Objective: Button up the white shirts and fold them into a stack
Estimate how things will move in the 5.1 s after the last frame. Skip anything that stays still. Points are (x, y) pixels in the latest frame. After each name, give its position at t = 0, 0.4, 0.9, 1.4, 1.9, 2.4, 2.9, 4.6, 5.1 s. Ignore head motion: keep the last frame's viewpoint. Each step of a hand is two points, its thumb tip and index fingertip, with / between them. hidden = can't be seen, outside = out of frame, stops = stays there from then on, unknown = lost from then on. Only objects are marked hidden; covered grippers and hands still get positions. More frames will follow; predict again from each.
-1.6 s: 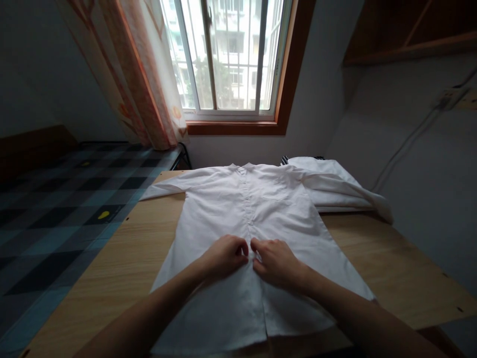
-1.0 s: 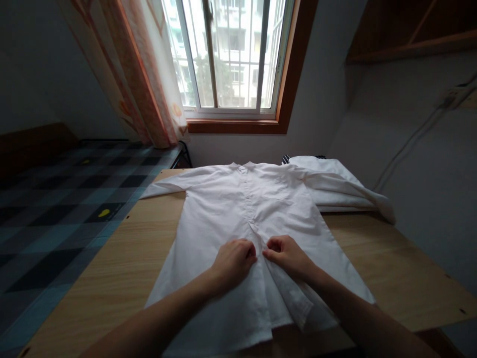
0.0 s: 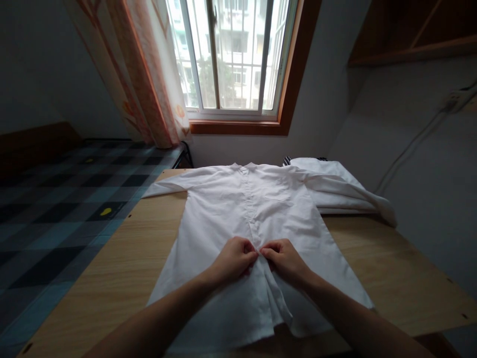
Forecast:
white button-up shirt: (253, 232) (253, 230) (252, 229) (251, 226) (250, 226) (248, 228) (254, 227) (249, 225) (251, 219)
left hand: (256, 256)/(255, 264) (255, 258)/(256, 258) (253, 255)/(252, 248) (253, 257)/(250, 250) (259, 263)/(268, 240) (265, 288)/(276, 255) (261, 246)/(264, 230) (195, 214)/(176, 205) (204, 204)/(192, 205)
right hand: (262, 252)/(260, 263) (260, 255)/(256, 259) (258, 256)/(258, 263) (261, 251)/(262, 258) (272, 232)/(274, 227) (360, 174)/(337, 178) (306, 193)/(298, 191) (293, 176)/(286, 164) (288, 193)/(284, 190)

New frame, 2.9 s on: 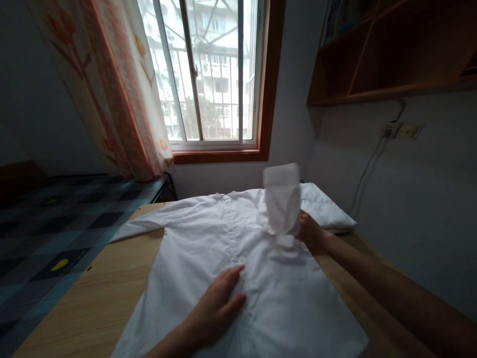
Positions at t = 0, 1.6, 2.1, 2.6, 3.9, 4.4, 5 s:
white button-up shirt: (238, 264) (234, 262) (235, 254) stops
left hand: (243, 289)/(248, 267) (170, 258)/(150, 249) (181, 245)/(168, 248) (242, 253)/(244, 253) (262, 307)/(267, 269) (262, 315)/(266, 274) (267, 302)/(267, 273)
right hand: (287, 220)/(280, 218) (275, 202)/(268, 190) (272, 220)/(268, 217) (291, 200)/(287, 200) (266, 208)/(266, 200) (279, 192)/(280, 199) (288, 198)/(291, 203)

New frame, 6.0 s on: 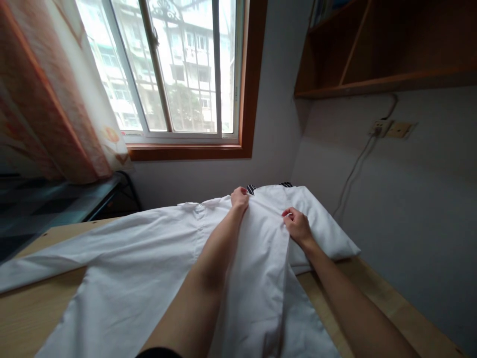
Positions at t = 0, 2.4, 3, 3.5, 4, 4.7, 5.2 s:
white button-up shirt: (198, 278) (207, 319) (193, 333) (190, 338) (204, 318) (186, 341) (188, 340)
left hand: (249, 196)/(248, 191) outside (72, 297)/(100, 275) (87, 275)/(93, 261) (75, 273)/(70, 272) (49, 280)/(49, 283) (42, 293)/(38, 293)
right hand: (287, 218)/(283, 216) (258, 241)/(262, 227) (243, 254)/(235, 249) (217, 263)/(217, 246) unknown

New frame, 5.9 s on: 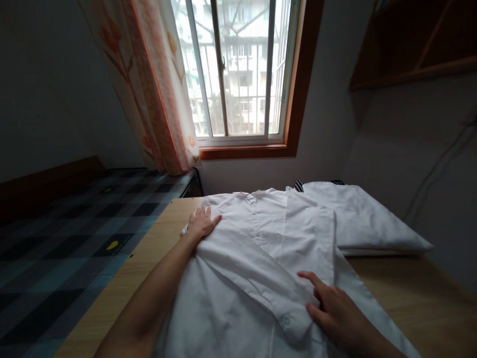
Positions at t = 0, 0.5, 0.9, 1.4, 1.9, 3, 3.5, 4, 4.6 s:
white button-up shirt: (259, 265) (260, 266) (261, 267) (267, 278) (263, 281) (256, 304) (263, 294) (270, 286) (268, 266)
left hand: (222, 216)/(211, 208) (219, 215)/(212, 210) (213, 211)/(207, 206) (194, 223)/(190, 222) (203, 218)/(197, 217) (187, 211)/(187, 208) unknown
right hand: (312, 300)/(300, 274) (248, 323)/(238, 277) outside/(271, 308) outside outside outside unknown

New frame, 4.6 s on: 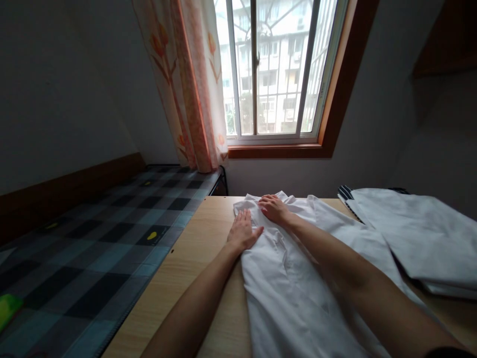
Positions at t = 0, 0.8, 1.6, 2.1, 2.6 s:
white button-up shirt: (313, 278) (315, 274) (310, 283) (303, 288) (325, 310)
left hand: (262, 227)/(249, 211) (264, 223)/(255, 211) (264, 210)/(262, 201) (267, 206)/(261, 205) (268, 250)/(263, 234)
right hand: (262, 208)/(258, 208) (259, 210)/(256, 212) outside/(235, 303) unknown

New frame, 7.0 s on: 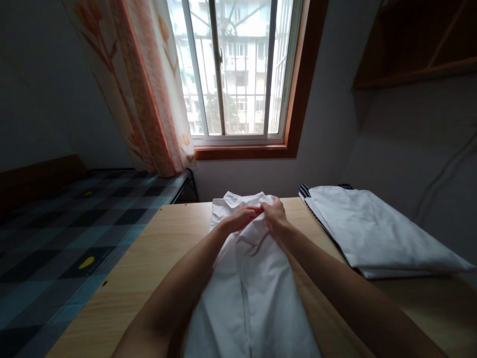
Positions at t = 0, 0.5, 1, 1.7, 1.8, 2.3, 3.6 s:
white button-up shirt: (247, 276) (251, 275) (252, 270) (248, 275) (248, 277) (247, 276) (244, 339)
left hand: (260, 217)/(268, 216) (252, 199)/(252, 201) (253, 193)/(251, 193) (248, 221)/(238, 219) (242, 229)/(237, 228) (227, 235)/(229, 231) outside/(257, 328)
right hand: (262, 204)/(266, 197) (266, 204)/(264, 196) (256, 203)/(249, 202) (260, 203)/(259, 194) (260, 204)/(259, 193) (265, 201)/(263, 196) unknown

